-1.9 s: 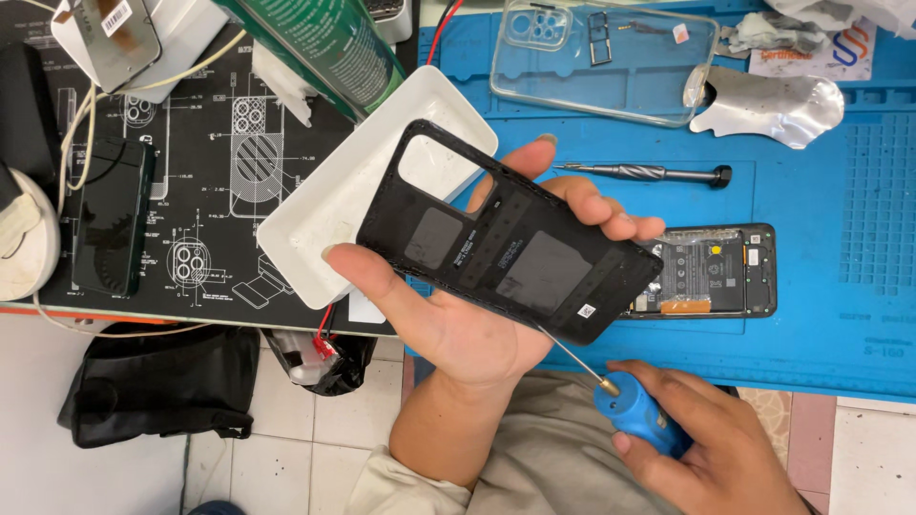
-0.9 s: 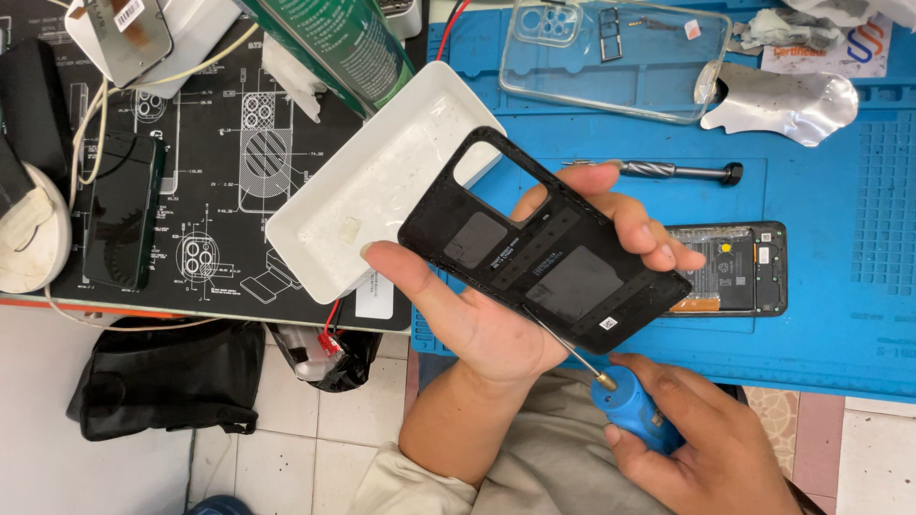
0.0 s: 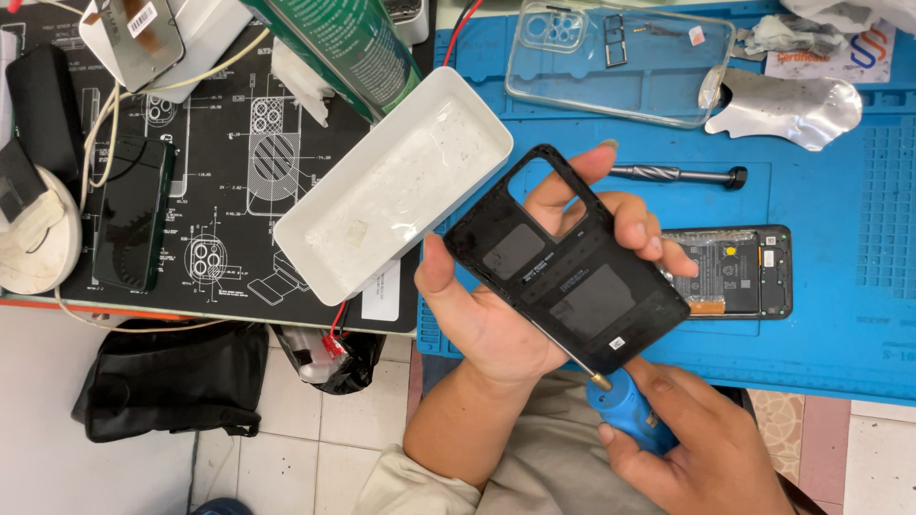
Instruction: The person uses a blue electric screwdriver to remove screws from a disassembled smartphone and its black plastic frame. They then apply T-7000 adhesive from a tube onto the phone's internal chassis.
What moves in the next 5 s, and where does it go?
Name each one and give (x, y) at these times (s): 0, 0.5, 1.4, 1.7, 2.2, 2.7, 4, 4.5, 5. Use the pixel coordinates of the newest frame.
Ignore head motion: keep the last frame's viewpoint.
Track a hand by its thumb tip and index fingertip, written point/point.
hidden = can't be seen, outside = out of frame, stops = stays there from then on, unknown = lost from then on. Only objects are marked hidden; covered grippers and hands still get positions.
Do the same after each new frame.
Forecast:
black phone back cover: (568, 260) (563, 272) (558, 273) (568, 272) (595, 252) (597, 260) (609, 273) stops
blue electric screwdriver: (630, 412) (626, 418) (638, 418) (644, 421) (686, 377) (665, 398) (649, 402) (637, 403) (642, 398)
left hand: (411, 237)/(595, 185) (411, 249)/(567, 195) (403, 246)/(557, 190) (414, 241)/(548, 169) (445, 242)/(558, 174) (461, 247)/(545, 195) (479, 249)/(564, 204) (486, 254)/(570, 207) (489, 248)/(572, 196)
right hand: (610, 434)/(625, 364) (605, 440)/(619, 369) (616, 434)/(627, 368) (629, 448)/(635, 380) (668, 398)/(668, 334) (642, 422)/(661, 359) (633, 415)/(648, 366) (616, 412)/(633, 356) (619, 405)/(640, 348)

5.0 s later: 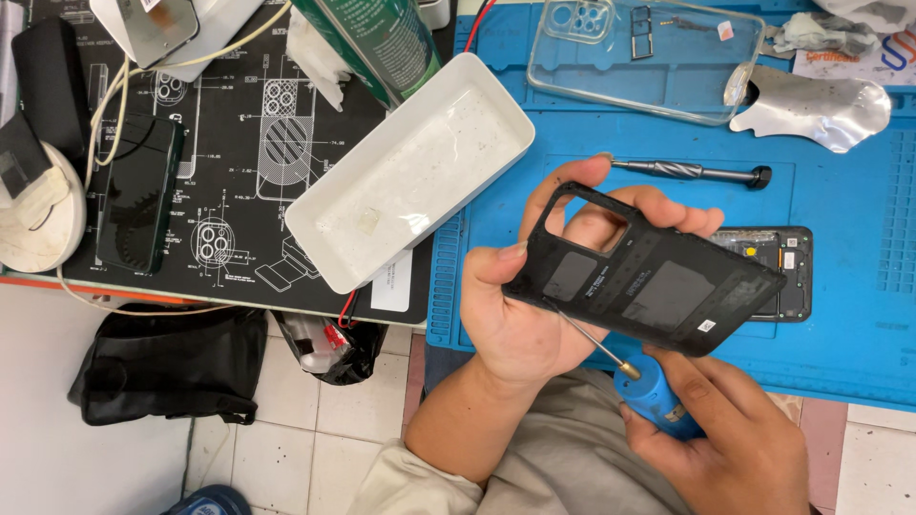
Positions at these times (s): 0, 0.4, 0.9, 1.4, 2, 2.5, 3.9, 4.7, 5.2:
black phone back cover: (640, 270) (641, 271) (650, 277) (637, 269) (640, 272) (639, 271) (689, 206) (644, 197) (653, 198)
blue electric screwdriver: (655, 398) (651, 399) (645, 398) (660, 400) (657, 400) (654, 401) (673, 407) (649, 423) (640, 423)
left hand: (511, 241)/(598, 191) (523, 241)/(608, 189) (539, 239)/(618, 200) (487, 216)/(586, 200) (522, 235)/(597, 200) (517, 236)/(591, 201) (513, 211)/(591, 187) (484, 244)/(533, 258) (492, 229)/(538, 273)
right hand: (631, 404)/(655, 348) (626, 405)/(649, 348) (624, 403)/(644, 346) (635, 407)/(658, 349) (636, 408)/(658, 351) (633, 411)/(651, 353) (653, 435)/(666, 361) (627, 453)/(632, 380) (616, 454)/(623, 375)

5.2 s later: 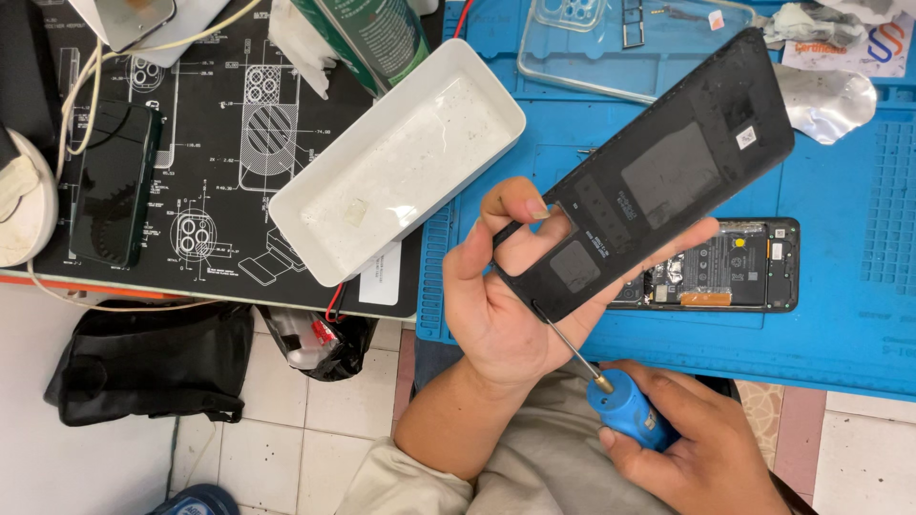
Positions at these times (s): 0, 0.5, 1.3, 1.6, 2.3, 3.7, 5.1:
black phone back cover: (648, 180) (646, 180) (654, 187) (654, 192) (653, 194) (683, 206) (684, 222)
left hand: (484, 213)/(532, 258) (487, 233)/(538, 250) (511, 254)/(551, 247) (509, 252)/(551, 261) (500, 253)/(546, 253) (518, 261)/(558, 269) (512, 264)/(555, 260)
right hand: (606, 442)/(613, 364) (602, 441)/(608, 370) (593, 433)/(600, 366) (593, 427)/(603, 363) (589, 432)/(600, 367) (597, 427)/(610, 367) (594, 421)/(608, 364)

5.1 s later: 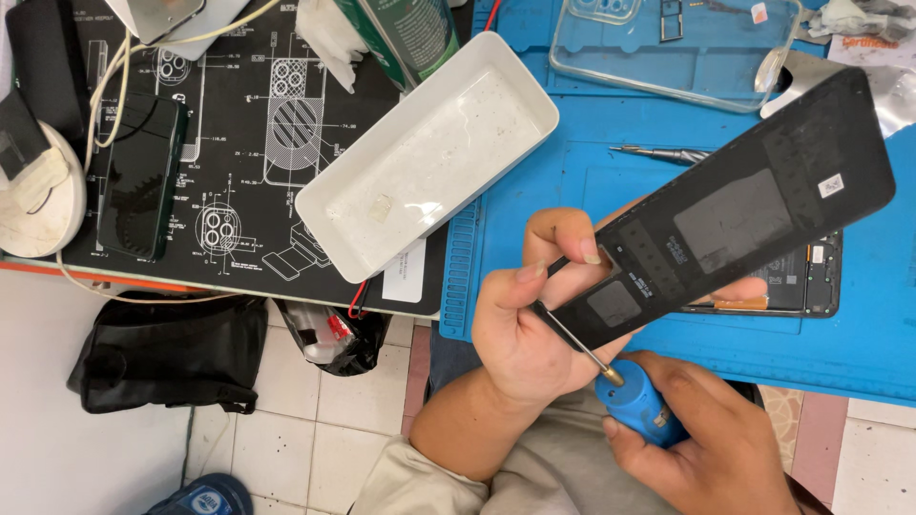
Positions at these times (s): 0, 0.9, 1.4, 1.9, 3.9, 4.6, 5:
black phone back cover: (716, 222) (461, 127) (493, 131) (486, 138) (486, 138) (489, 124) (391, 120)
blue electric screwdriver: (640, 405) (741, 399) (736, 402) (777, 451) hidden (873, 411) (752, 435)
left hand: (536, 263)/(583, 261) (446, 161)/(396, 118) (456, 159)/(408, 130) (624, 413)/(621, 394) (346, 335)/(342, 357) (466, 184)/(423, 158) (390, 219)/(413, 138)
right hand: (614, 423)/(630, 367) (721, 412)/(718, 348) (718, 414)/(713, 348) (749, 476)/(717, 423) (913, 326)/(910, 328) (905, 363)/(844, 364) (799, 398)/(723, 408)

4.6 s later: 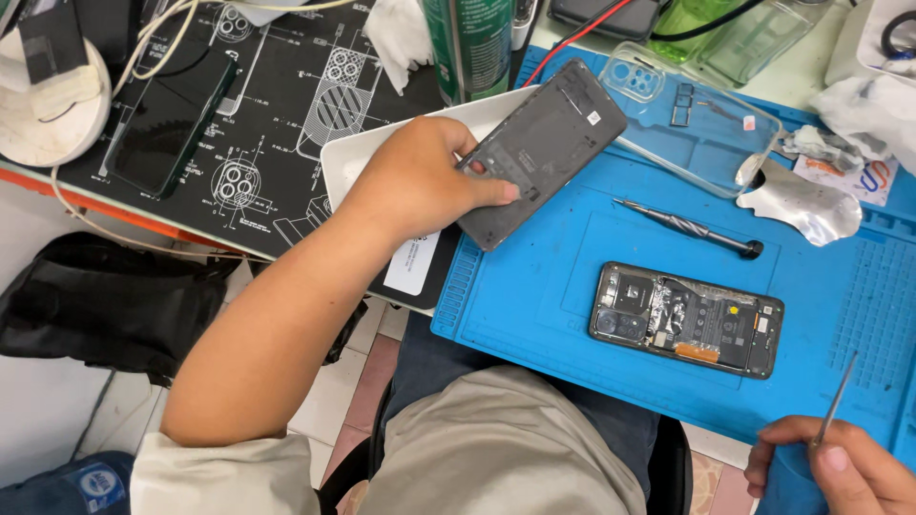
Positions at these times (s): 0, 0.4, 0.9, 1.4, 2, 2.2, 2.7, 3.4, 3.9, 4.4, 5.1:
black phone back cover: (537, 153) (480, 118) (588, 173) (625, 193) (633, 200) (629, 199) (608, 191) (551, 185) (556, 193) (567, 205) (555, 236)
blue electric screwdriver: (794, 484) (694, 484) (636, 505) (658, 443) (647, 443) (636, 445) (616, 448) (588, 456) (588, 455) (589, 452) (605, 449)
left hand: (508, 196)/(472, 165) (466, 196)/(495, 138) (577, 280)/(631, 209) (569, 267)/(661, 317) (571, 261)/(649, 313) (566, 258)/(653, 307) (558, 244)/(654, 300) (529, 258)/(656, 285) (548, 273)/(660, 290) (562, 283)/(667, 303) (519, 251)/(629, 213)
right hand: (825, 444)/(776, 439) (740, 456)/(673, 456) (632, 488)/(611, 440) (640, 467)/(655, 396) (628, 467)/(642, 397) (618, 468)/(635, 399) (592, 474)/(614, 406) (569, 480)/(579, 410) (568, 483)/(576, 411) (570, 484)/(576, 409) (578, 475)/(584, 405)

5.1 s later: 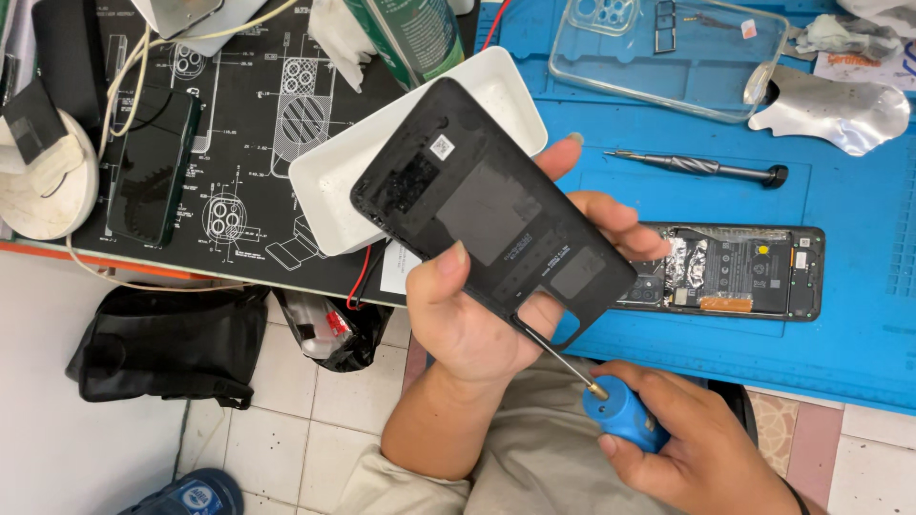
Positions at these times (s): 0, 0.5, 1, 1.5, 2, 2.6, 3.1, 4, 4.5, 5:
black phone back cover: (494, 215) (504, 233) (540, 249) (533, 246) (555, 256) (611, 260) (585, 248) (607, 268) stops
blue electric screwdriver: (624, 416) (617, 419) (617, 418) (622, 419) (622, 414) (697, 402) (660, 423) (636, 412) (640, 409) (631, 406)
left hand: (444, 244)/(563, 172) (436, 255)/(559, 202) (492, 285)/(603, 206) (442, 257)/(593, 198) (471, 268)/(620, 223) (479, 240)/(608, 190) (442, 240)/(549, 166) (456, 233)/(595, 226) (437, 219)/(587, 216) (463, 228)/(583, 213)
right hand: (600, 447)/(596, 374) (602, 452)/(596, 374) (600, 450)/(598, 369) (607, 451)/(604, 375) (609, 448)/(607, 370) (695, 408)/(662, 336) (641, 451)/(645, 369) (612, 439)/(619, 360) (621, 430)/(629, 363) (611, 426)/(620, 352)

